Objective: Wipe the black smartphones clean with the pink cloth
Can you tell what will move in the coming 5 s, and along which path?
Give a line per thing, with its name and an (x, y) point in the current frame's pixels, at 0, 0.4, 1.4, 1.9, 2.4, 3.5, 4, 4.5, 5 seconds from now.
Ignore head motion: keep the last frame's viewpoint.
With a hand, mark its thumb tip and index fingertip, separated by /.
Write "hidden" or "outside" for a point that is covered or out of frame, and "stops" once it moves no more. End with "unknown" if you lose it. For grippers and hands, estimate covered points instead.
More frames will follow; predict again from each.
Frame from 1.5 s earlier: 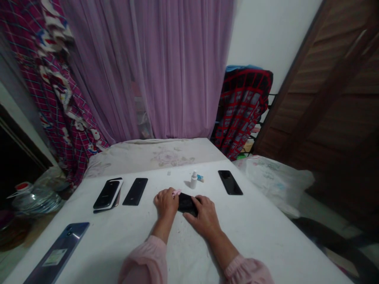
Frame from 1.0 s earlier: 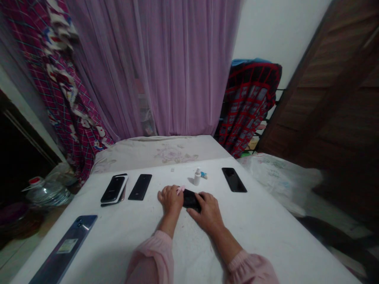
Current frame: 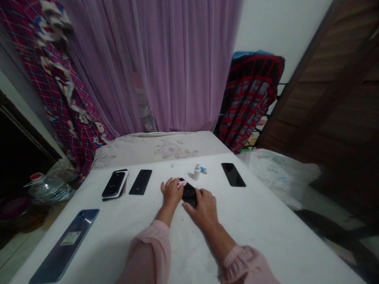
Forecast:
black smartphone: (188, 193) (186, 191) (186, 191) (183, 191) (182, 191) (181, 196) stops
small pink cloth: (181, 184) (176, 181) (178, 182) (175, 181) (173, 178) (173, 180) (175, 184) (174, 182) (173, 181)
left hand: (180, 185)/(181, 181) (175, 182)/(176, 181) (178, 182)/(178, 181) (175, 181)/(175, 179) (173, 179)/(173, 179) (174, 179)/(173, 180) (176, 185)/(176, 181) (175, 182)/(173, 183) (173, 181)/(172, 181)
right hand: (186, 203)/(194, 189) (190, 202)/(189, 187) (187, 202)/(190, 188) (184, 201)/(187, 187) (184, 201)/(186, 188) (181, 207)/(184, 191) (181, 210)/(182, 193) (180, 211)/(182, 194) (178, 208)/(180, 193)

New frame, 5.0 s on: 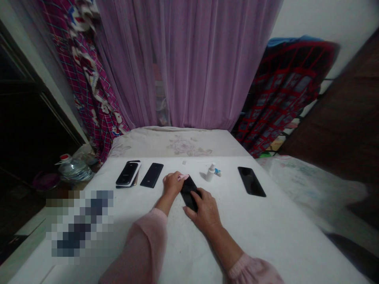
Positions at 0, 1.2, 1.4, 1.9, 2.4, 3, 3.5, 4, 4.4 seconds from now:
small pink cloth: (184, 177) (180, 180) (180, 181) (178, 175) (179, 185) (178, 175) (180, 184) (180, 178) (182, 177)
left hand: (184, 178)/(183, 177) (178, 181)/(179, 177) (177, 182)/(178, 178) (179, 175)/(178, 174) (179, 187)/(180, 185) (178, 176)/(179, 176) (179, 185)/(180, 184) (180, 178)/(181, 178) (182, 177)/(185, 177)
right hand: (187, 207)/(190, 192) (185, 214)/(183, 198) stops

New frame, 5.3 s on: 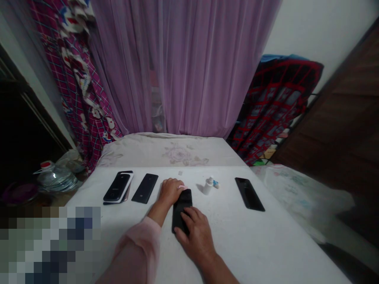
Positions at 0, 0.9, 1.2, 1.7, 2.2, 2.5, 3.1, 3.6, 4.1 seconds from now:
black smartphone: (182, 210) (180, 213) (180, 213) (180, 211) (181, 210) (180, 210) (181, 210) (182, 212) (179, 203)
small pink cloth: (181, 187) (184, 190) (185, 191) (184, 193) (175, 189) (174, 199) (174, 188) stops
left hand: (184, 187)/(184, 188) (188, 189)/(186, 191) (189, 192)/(187, 192) (189, 194)/(186, 195) (178, 188)/(177, 190) (178, 198)/(176, 200) (177, 187)/(175, 188) stops
right hand: (179, 228)/(179, 214) (178, 238)/(177, 216) (178, 238)/(177, 216) (178, 236)/(177, 216) (179, 234)/(178, 215) (180, 234)/(178, 215) (180, 234)/(177, 214) (179, 234)/(182, 198) (167, 219)/(179, 197)

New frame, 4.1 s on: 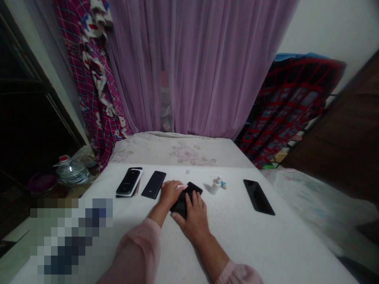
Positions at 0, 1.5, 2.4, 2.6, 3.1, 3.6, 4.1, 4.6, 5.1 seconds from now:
small pink cloth: (182, 186) (192, 192) (192, 187) (192, 191) (189, 188) (191, 191) (190, 190) (190, 188) (189, 193)
left hand: (183, 186)/(183, 188) (193, 192)/(194, 194) (195, 186)/(194, 188) (195, 191)/(194, 192) (193, 187)/(192, 189) (195, 191)/(194, 191) (194, 190)/(191, 190) (194, 187)/(193, 188) (193, 193)/(192, 192)
right hand: (174, 215)/(186, 195) (197, 205)/(194, 199) stops

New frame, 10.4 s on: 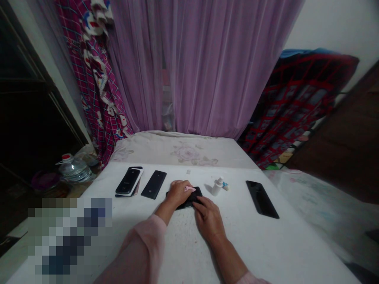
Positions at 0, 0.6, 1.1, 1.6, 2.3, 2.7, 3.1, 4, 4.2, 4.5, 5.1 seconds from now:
small pink cloth: (189, 189) (189, 188) (189, 191) (189, 187) (190, 192) (189, 188) (189, 187) (184, 189) (182, 187) (183, 193) (185, 190)
left hand: (194, 189)/(192, 189) (193, 189)/(191, 189) (191, 193)/(192, 190) (194, 188)/(191, 187) (192, 194)/(193, 192) (194, 189)/(192, 189) (194, 188)/(192, 188) (187, 189)/(185, 190) (186, 187)/(185, 186) (182, 192)/(187, 190) (187, 189)/(184, 189)

